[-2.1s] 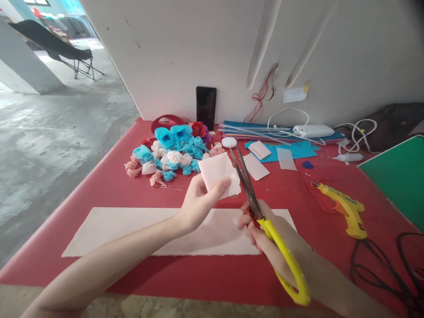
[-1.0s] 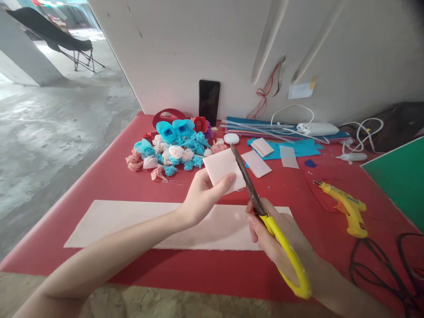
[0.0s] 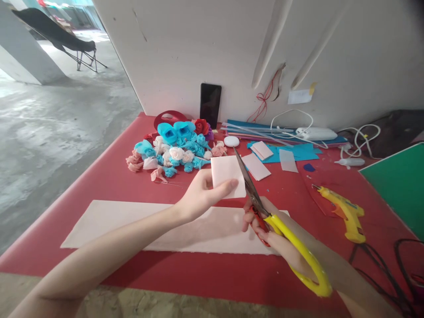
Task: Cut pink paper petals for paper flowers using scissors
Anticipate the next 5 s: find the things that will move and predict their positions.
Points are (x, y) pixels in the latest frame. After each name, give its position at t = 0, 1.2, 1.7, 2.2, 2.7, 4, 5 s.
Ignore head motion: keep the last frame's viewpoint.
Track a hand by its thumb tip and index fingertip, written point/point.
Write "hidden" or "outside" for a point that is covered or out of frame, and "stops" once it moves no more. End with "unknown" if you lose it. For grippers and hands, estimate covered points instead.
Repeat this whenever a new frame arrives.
folded pink paper petal piece: (227, 176) (231, 169) (232, 166) (232, 167) (236, 168) (236, 166) (227, 158)
left hand: (240, 181)/(244, 186) (240, 176)/(239, 186) (240, 171)/(239, 183) (237, 173)/(228, 187) (241, 176)/(238, 185) (237, 172)/(231, 189) (224, 158)/(230, 164)
right hand: (252, 220)/(245, 213) (252, 213)/(247, 218) (254, 211)/(248, 217) (246, 230)/(236, 213) (252, 209)/(246, 219) (251, 209)/(244, 215) (247, 234)/(242, 224)

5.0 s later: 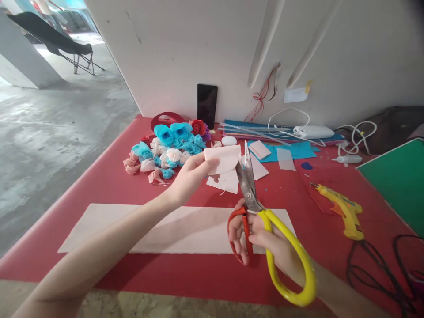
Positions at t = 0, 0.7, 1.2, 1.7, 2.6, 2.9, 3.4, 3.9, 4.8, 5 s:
scissors with yellow and red handles: (252, 202) (257, 194) (280, 178) (282, 177) (277, 185) (279, 185) (273, 187) (256, 206) stops
folded pink paper petal piece: (223, 159) (224, 154) (248, 188) (256, 199) (249, 214) (252, 213) (238, 194) (222, 169) (224, 173) (226, 173)
left hand: (219, 158)/(226, 165) (217, 162)/(214, 173) (230, 194)/(225, 201) (251, 212)/(232, 201) (245, 190)/(240, 215) (254, 216)/(238, 238) (250, 203)/(241, 223) (235, 179)/(223, 202) (238, 184)/(224, 205) (239, 184)/(228, 208)
right hand: (244, 234)/(238, 225) (250, 211)/(246, 209) (262, 189)/(265, 194) (261, 195)/(262, 189) (257, 214)/(257, 194) (258, 212)/(254, 195) (256, 213)/(248, 203) (257, 237)/(239, 214) (245, 219)/(235, 219) (246, 218)/(236, 219)

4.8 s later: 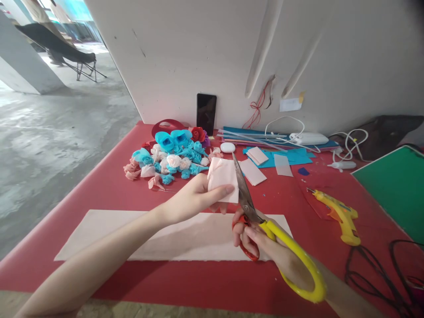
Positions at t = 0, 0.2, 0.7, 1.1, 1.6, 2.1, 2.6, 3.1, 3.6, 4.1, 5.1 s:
folded pink paper petal piece: (223, 179) (225, 179) (226, 178) (226, 176) (225, 174) (229, 179) (231, 179) (228, 175) (221, 168) (219, 171) (228, 185)
left hand: (236, 190)/(223, 211) (237, 190)/(227, 214) (237, 188)/(223, 215) (235, 186)/(225, 212) (231, 182)/(221, 203) (235, 193)/(219, 213) (237, 191)/(219, 214) (230, 183)/(218, 206) (224, 174)/(213, 199) (220, 176)/(209, 196) (230, 191)/(216, 211)
right hand: (244, 225)/(234, 225) (244, 223)/(235, 224) (245, 222)/(238, 228) (244, 223)/(239, 229) (247, 220)/(242, 232) (235, 239)/(232, 229) (247, 221)/(239, 232) (241, 228)/(235, 231) (236, 235)/(232, 225) (241, 239)/(235, 231) (243, 221)/(235, 224)

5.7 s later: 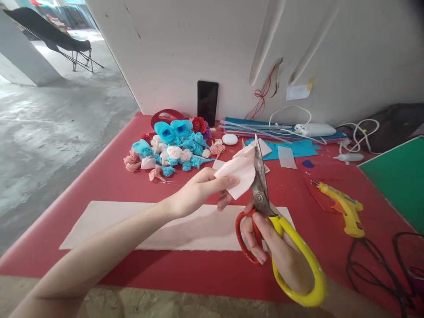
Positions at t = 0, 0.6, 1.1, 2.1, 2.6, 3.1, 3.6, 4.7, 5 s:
scissors with yellow and red handles: (262, 202) (284, 183) (259, 196) (264, 206) (270, 195) (284, 181) (295, 179) (271, 202) (269, 203)
folded pink paper petal piece: (237, 174) (208, 149) (224, 168) (230, 177) (227, 175) (237, 204) (254, 198) (232, 166) (233, 166)
left hand: (238, 180)/(224, 208) (210, 156)/(204, 179) (225, 170)/(213, 191) (230, 179)/(217, 205) (227, 177)/(217, 196) (236, 207)/(226, 219) (248, 197)/(240, 185) (234, 176)/(241, 160) (235, 175)/(241, 159)
right hand: (253, 210)/(247, 222) (269, 194)/(260, 200) (258, 229)/(243, 212) (254, 215)/(246, 216) (259, 216)/(255, 210) (256, 210)/(263, 192) (267, 197)/(272, 187) (258, 218)/(253, 205) (258, 219)/(254, 208)

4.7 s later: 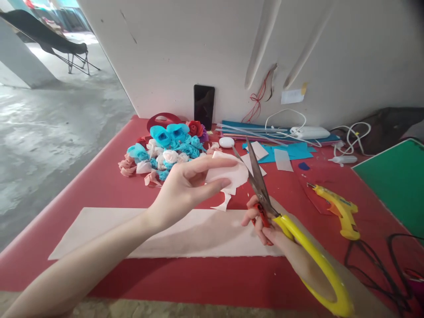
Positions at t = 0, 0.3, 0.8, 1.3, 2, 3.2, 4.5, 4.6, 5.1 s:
scissors with yellow and red handles: (267, 207) (266, 208) (265, 207) (265, 208) (279, 186) (292, 187) (271, 193) stops
folded pink paper petal piece: (227, 171) (229, 171) (229, 172) (228, 172) (231, 177) (241, 212) (220, 186) stops
left hand: (229, 182)/(236, 166) (230, 181)/(236, 165) (231, 182)/(237, 167) (231, 183)/(237, 166) (235, 189)/(241, 173) (253, 217)/(249, 235) (237, 189)/(231, 210) stops
right hand: (255, 224)/(249, 210) (254, 224)/(250, 213) (253, 218)/(250, 216) (256, 216)/(253, 221) (259, 207)/(258, 199) (262, 201)/(265, 194) (282, 199)/(273, 185) (282, 199)/(274, 185) (282, 202)/(273, 189)

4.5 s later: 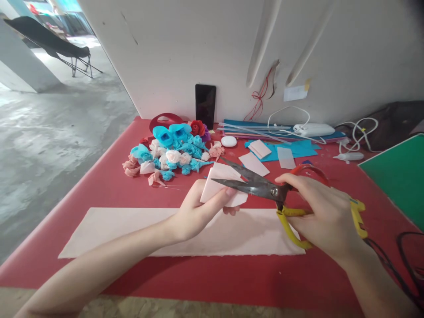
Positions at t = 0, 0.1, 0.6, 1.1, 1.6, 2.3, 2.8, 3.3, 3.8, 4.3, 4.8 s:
right hand: (287, 197)/(278, 183) (286, 198)/(278, 184) (286, 200)/(278, 187) (286, 201)/(280, 188) (280, 202)/(278, 189) (289, 200)/(281, 193) (293, 204)/(276, 181) (286, 200)/(274, 190) (292, 196)/(276, 191) (295, 197)/(279, 192) (290, 199)/(275, 194)

